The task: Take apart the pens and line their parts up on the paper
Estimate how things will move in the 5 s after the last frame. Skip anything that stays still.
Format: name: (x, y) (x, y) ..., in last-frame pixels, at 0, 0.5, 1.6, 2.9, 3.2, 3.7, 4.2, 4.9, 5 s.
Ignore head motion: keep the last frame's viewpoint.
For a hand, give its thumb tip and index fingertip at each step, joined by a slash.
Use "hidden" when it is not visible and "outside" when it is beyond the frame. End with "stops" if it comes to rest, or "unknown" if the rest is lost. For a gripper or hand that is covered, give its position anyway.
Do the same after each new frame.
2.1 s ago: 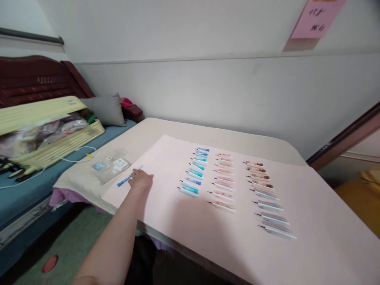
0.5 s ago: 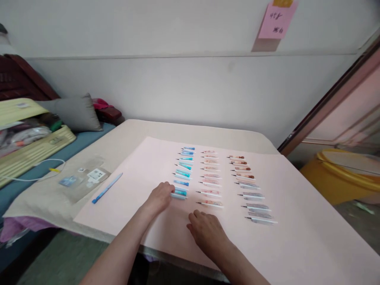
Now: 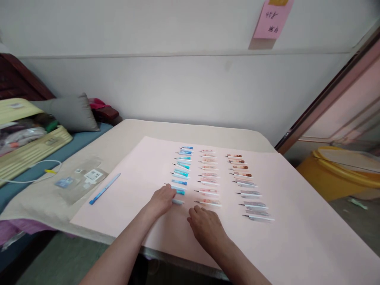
pale aqua pen front barrel: (177, 202) (171, 202) (168, 206) hidden (162, 180) (168, 183) (173, 186) (150, 176) (150, 176)
thin pen refill: (172, 200) (173, 202) (166, 202) (170, 188) (170, 187) (174, 190) hidden hidden hidden
left hand: (169, 198)/(174, 200) (163, 193)/(168, 192) (150, 175)/(149, 173) unknown
right hand: (192, 218)/(192, 219) (182, 213)/(181, 212) (177, 211)/(175, 212) (183, 192)/(180, 196) (183, 194)/(181, 198) (182, 193)/(180, 196) (181, 191)/(184, 193) (184, 197)/(180, 194) (183, 199)/(180, 195)

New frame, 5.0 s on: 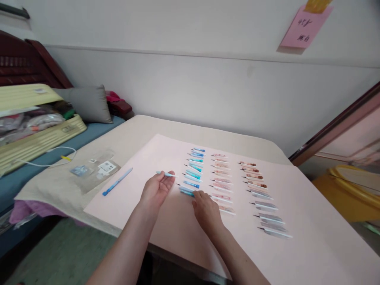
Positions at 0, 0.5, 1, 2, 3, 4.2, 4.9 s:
pale aqua pen front barrel: (166, 174) (164, 174) (166, 174) (160, 173) (164, 173) (175, 176) (179, 175)
teal patterned pen rear barrel: (187, 192) (186, 196) (193, 189) (198, 191) (195, 194) (189, 190) (190, 191)
left hand: (164, 172)/(163, 172) (164, 173)/(164, 172) (165, 173)/(164, 173) (161, 171)/(159, 170) (164, 171)/(162, 172) (179, 172)/(177, 175) (184, 174)/(183, 177)

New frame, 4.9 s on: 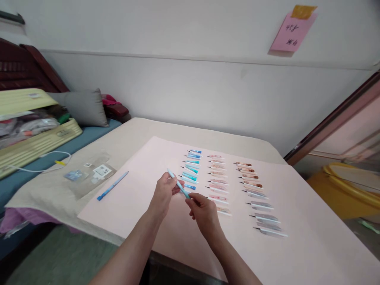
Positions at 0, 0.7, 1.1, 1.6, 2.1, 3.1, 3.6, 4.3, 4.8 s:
pale aqua pen front barrel: (174, 177) (176, 180) (176, 180) (176, 182) (176, 181) (175, 181) (176, 180) (179, 175) (160, 174)
teal patterned pen rear barrel: (185, 193) (185, 200) (184, 200) (185, 201) (185, 200) (183, 197) (184, 200) (185, 198) hidden
left hand: (178, 177)/(178, 180) (181, 180)/(180, 178) (180, 179)/(180, 179) (180, 179)/(178, 176) (180, 179)/(176, 173) (176, 174)/(175, 176) (177, 175)/(178, 178) (183, 184)/(183, 178) (156, 180)/(159, 176)
right hand: (188, 199)/(186, 197) (186, 201)/(185, 207) (186, 202)/(185, 209) (186, 202)/(184, 208) (185, 202)/(184, 206) (186, 202)/(186, 209) (185, 203)/(183, 208) (191, 194)/(185, 201) (189, 197)/(186, 201)

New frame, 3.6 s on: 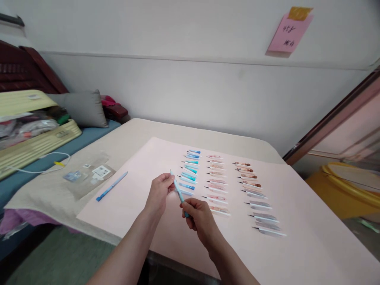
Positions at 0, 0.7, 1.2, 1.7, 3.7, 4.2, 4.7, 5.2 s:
pale aqua pen front barrel: (175, 180) (177, 175) (159, 174) (125, 179) stops
teal patterned pen rear barrel: (182, 200) (183, 198) hidden hidden (110, 195) stops
pale blue pen front barrel: (188, 194) (188, 194) (188, 194) (188, 194) (188, 194) (188, 194) (186, 196) (170, 181)
left hand: (175, 175)/(176, 178) (182, 184)/(181, 178) (155, 181)/(158, 176) (122, 184)/(122, 185) (165, 187)/(165, 189) (177, 194)/(182, 191) (173, 195)/(177, 197) (165, 180)/(163, 180)
right hand: (183, 203)/(181, 207) (189, 194)/(183, 201) (187, 197)/(184, 201) (195, 196)/(191, 199) unknown

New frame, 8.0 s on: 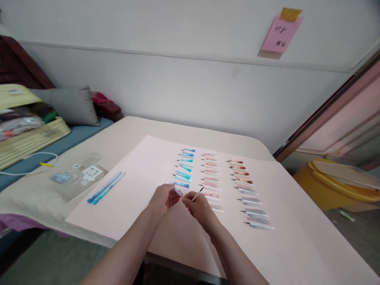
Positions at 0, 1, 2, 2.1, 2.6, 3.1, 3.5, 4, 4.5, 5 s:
pale blue pen front barrel: (178, 192) (172, 185) (170, 183) (175, 184) (181, 191) (179, 197) (158, 181) (143, 176) (139, 171) (142, 173)
thin pen refill: (195, 196) (184, 182) (179, 193) (182, 194) hidden hidden hidden hidden hidden hidden
blue patterned pen rear barrel: (182, 184) (182, 184) (182, 184) (182, 184) (182, 184) (182, 184) (182, 184) (177, 184) (169, 178) (165, 179)
left hand: (177, 185)/(176, 187) (170, 182)/(169, 182) (171, 178)/(170, 180) (176, 180)/(175, 183) (185, 188)/(184, 190) (181, 193)/(179, 194) (157, 180)/(156, 178) (142, 175)/(141, 171) (136, 171)/(136, 168) (139, 173)/(138, 171)
right hand: (184, 199)/(185, 203) (192, 195)/(187, 194) (190, 201)/(189, 206) (189, 200)/(187, 203) (190, 197)/(191, 198) (191, 205)/(190, 202) (188, 190)/(186, 194) (182, 188)/(180, 188) (176, 175)/(171, 176) (166, 174)/(165, 176)

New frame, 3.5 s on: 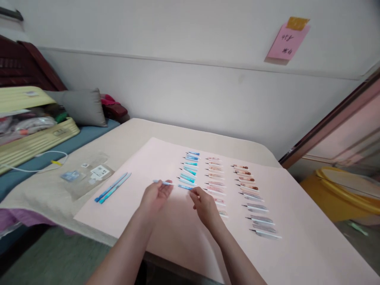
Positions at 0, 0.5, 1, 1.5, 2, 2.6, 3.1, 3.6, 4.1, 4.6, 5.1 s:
pale blue pen front barrel: (163, 183) (149, 177) (145, 172) (148, 174) (147, 173) (145, 172) (144, 173) (144, 172) (153, 174) (164, 177) (171, 178)
blue patterned pen rear barrel: (186, 188) (181, 187) (172, 180) (168, 180) (168, 187) (168, 194) (164, 194) (165, 194) (177, 199) (184, 193) (184, 195)
left hand: (162, 182)/(162, 180) (148, 176)/(147, 172) (143, 172)/(142, 169) (145, 174)/(144, 172) (143, 174)/(143, 171) (142, 172)/(141, 170) (142, 172)/(141, 170) (142, 171)/(141, 169) (151, 173)/(150, 172) (166, 174)/(164, 175) (173, 176)/(171, 178)
right hand: (193, 193)/(191, 197) (187, 191)/(184, 191) (181, 178)/(176, 179) (171, 176)/(169, 178) (174, 185)/(172, 186) (176, 199)/(170, 195) (171, 199)/(162, 190) (170, 198)/(163, 191) (178, 197)/(179, 186) (187, 195)/(184, 187) (188, 198)/(184, 190)

